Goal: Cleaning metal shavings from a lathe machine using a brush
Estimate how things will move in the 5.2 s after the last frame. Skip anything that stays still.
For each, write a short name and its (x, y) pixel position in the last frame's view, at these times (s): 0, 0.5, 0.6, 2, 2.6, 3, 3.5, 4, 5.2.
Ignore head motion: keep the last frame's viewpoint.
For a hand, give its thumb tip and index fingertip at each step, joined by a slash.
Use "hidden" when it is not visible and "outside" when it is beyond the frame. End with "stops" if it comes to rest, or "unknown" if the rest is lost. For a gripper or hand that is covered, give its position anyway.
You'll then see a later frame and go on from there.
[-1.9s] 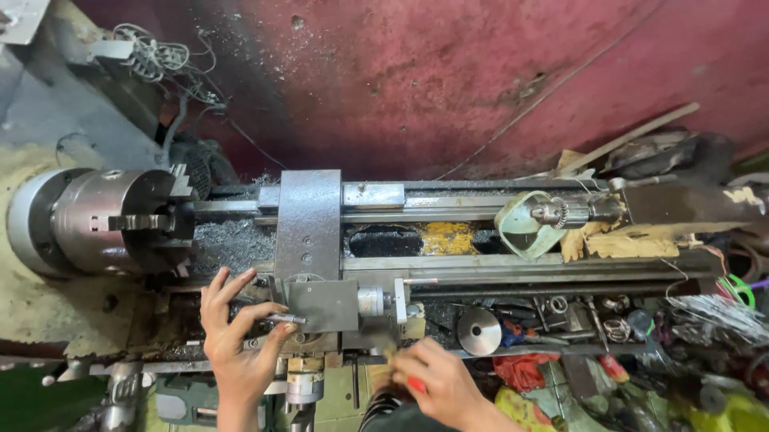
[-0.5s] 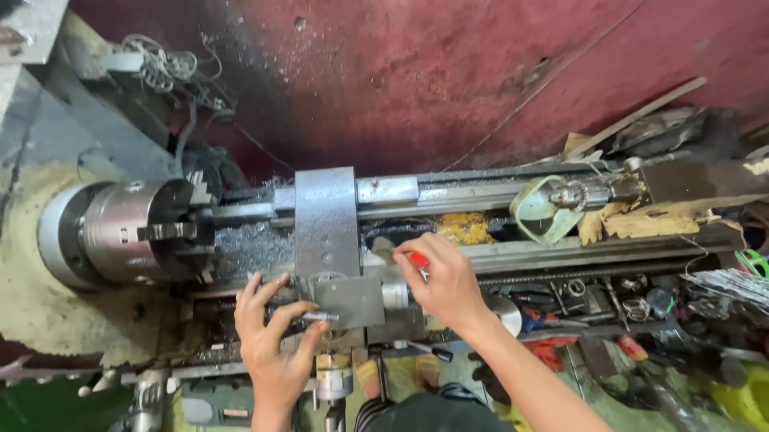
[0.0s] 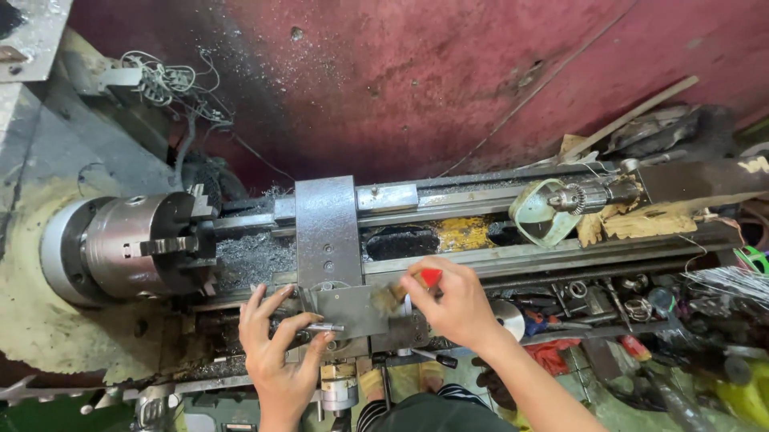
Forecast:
red-tipped wooden brush: (404, 288) (422, 291) (437, 275) (422, 248) (418, 301) (406, 282) (438, 309) (436, 324) (427, 346)
right hand: (404, 279)/(407, 287) (427, 278)/(428, 291) (444, 264)/(442, 273) (426, 238)/(429, 244) (417, 290)/(421, 298) (401, 281)/(404, 281) (442, 314)/(436, 307) (441, 329)/(439, 321) (429, 348)/(424, 344)

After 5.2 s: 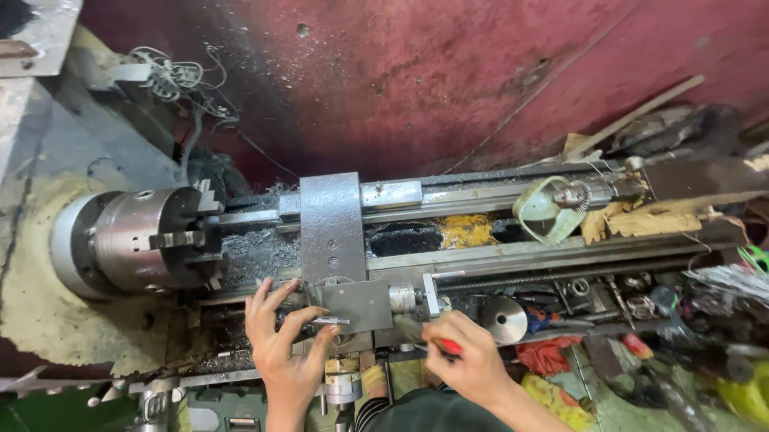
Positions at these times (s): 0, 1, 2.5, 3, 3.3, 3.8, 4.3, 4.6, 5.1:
red-tipped wooden brush: (430, 337) (434, 305) (390, 273) (414, 262) (411, 271) (402, 277) (401, 293) (396, 254) (401, 279)
right hand: (433, 340)/(428, 336) (435, 309)/(434, 307) (393, 276)/(391, 272) (418, 266)/(413, 260) (415, 277)/(409, 273) (406, 280)/(402, 278) (403, 299)/(401, 294) (394, 258)/(394, 257) (399, 280)/(400, 278)

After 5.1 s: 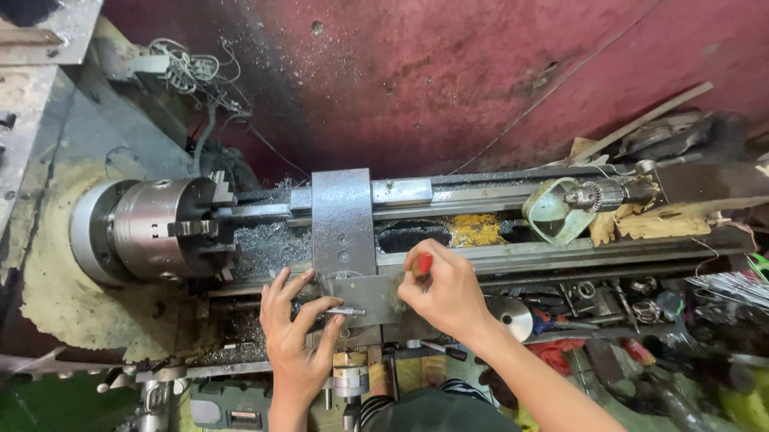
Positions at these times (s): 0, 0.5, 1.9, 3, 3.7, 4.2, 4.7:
red-tipped wooden brush: (413, 275) (409, 273) (412, 271) (412, 257) (409, 249) (398, 264) (403, 271)
right hand: (412, 276)/(412, 274) (407, 274)/(407, 272) (416, 272)/(412, 269) (411, 261)/(407, 257) (410, 253)/(404, 250) (398, 265)/(394, 264) (402, 272)/(400, 268)

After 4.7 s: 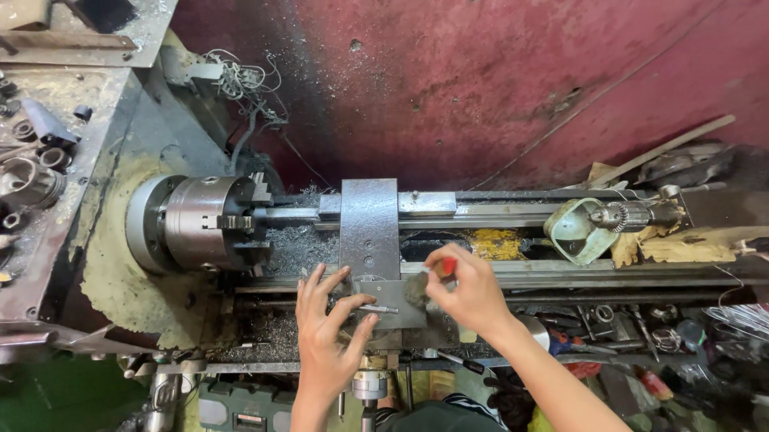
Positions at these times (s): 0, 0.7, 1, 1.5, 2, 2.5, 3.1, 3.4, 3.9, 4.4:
red-tipped wooden brush: (433, 276) (443, 279) (440, 287) (458, 269) (451, 295) (457, 282) (454, 307) (452, 312) (478, 325) (467, 354)
right hand: (432, 277)/(429, 273) (440, 276)/(437, 270) (440, 287)/(433, 275) (457, 273)/(454, 270) (454, 293)/(451, 290) (458, 283)/(454, 281) (458, 308)/(450, 304) (455, 313)/(448, 309) (481, 323)/(474, 320) (466, 358)/(460, 354)

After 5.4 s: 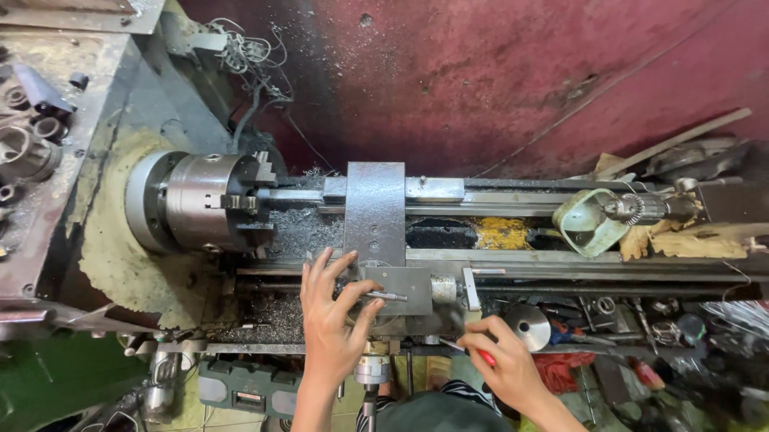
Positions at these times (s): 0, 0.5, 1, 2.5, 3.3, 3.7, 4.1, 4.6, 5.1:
red-tipped wooden brush: (471, 341) (473, 338) (467, 344) (470, 338) (465, 349) (469, 349) (460, 352) (465, 343) (435, 366)
right hand: (470, 345)/(461, 344) (469, 342)/(461, 345) (467, 349)/(457, 352) (471, 341)/(462, 344) (458, 353)/(451, 354) (470, 349)/(459, 347) (461, 351)/(450, 347) (461, 338)/(454, 338) (431, 369)/(424, 366)

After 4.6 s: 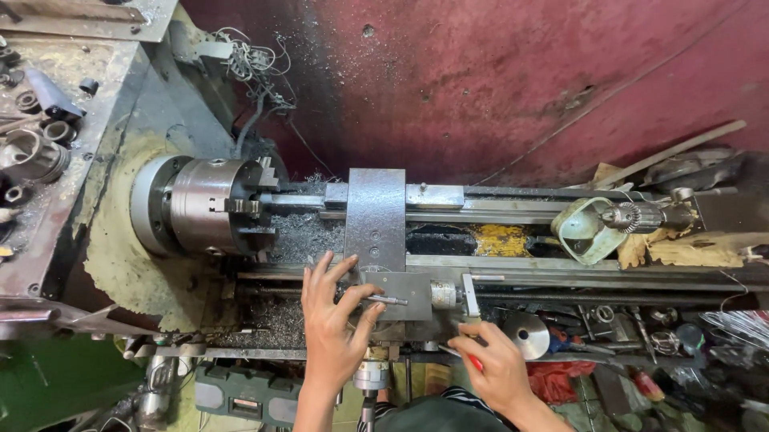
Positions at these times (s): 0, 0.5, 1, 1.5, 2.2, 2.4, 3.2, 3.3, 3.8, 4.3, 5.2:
red-tipped wooden brush: (464, 349) (433, 372) (465, 349) (473, 341) (466, 349) (450, 358) (453, 346) (450, 337) (401, 250) (367, 206) (270, 187)
left hand: (380, 303)/(378, 294) (380, 303)/(378, 294) (381, 304)/(378, 295) (381, 303)/(377, 294) (381, 302)/(377, 293) (380, 302)/(378, 294) (229, 251)/(221, 237) (214, 232)/(194, 215) (227, 210)/(219, 194) (239, 156)/(238, 147) (231, 256)/(241, 281)
right hand: (460, 344)/(452, 344) (430, 374)/(423, 372) (461, 351)/(456, 348) (471, 342)/(465, 340) (463, 355)/(456, 349) (443, 358)/(438, 357) (448, 352)/(439, 348) (446, 343)/(437, 336) (417, 249)/(410, 245) (373, 205)/(370, 196) (269, 192)/(269, 190)

